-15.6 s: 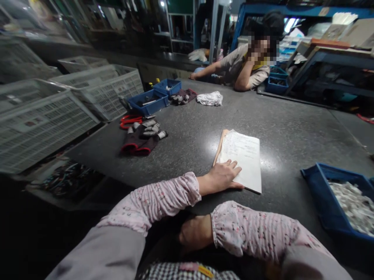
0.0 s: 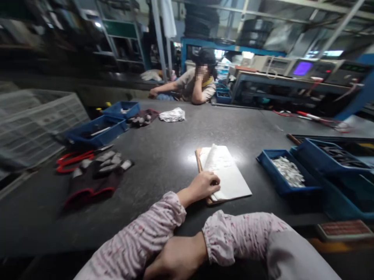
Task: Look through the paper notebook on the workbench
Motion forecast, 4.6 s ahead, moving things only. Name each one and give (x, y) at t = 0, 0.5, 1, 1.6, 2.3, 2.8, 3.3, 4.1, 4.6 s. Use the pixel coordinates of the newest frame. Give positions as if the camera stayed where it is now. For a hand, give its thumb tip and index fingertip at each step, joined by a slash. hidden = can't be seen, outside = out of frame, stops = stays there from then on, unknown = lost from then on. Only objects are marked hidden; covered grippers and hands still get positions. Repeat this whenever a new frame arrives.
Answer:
left hand: (218, 186)/(218, 187) (217, 186)/(217, 187) (218, 187)/(217, 188) (217, 187)/(211, 165) (218, 188)/(209, 164) (213, 184)/(210, 168) (215, 185)/(211, 168) stops

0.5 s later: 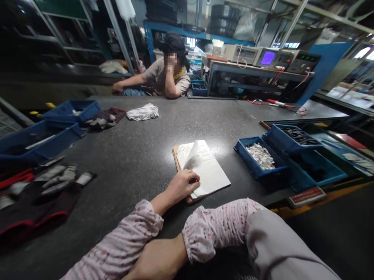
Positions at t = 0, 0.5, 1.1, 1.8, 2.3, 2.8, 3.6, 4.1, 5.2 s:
left hand: (198, 183)/(198, 184) (198, 184)/(198, 184) (198, 183)/(190, 162) (199, 184)/(189, 161) (195, 181)/(190, 165) (196, 181)/(191, 165) stops

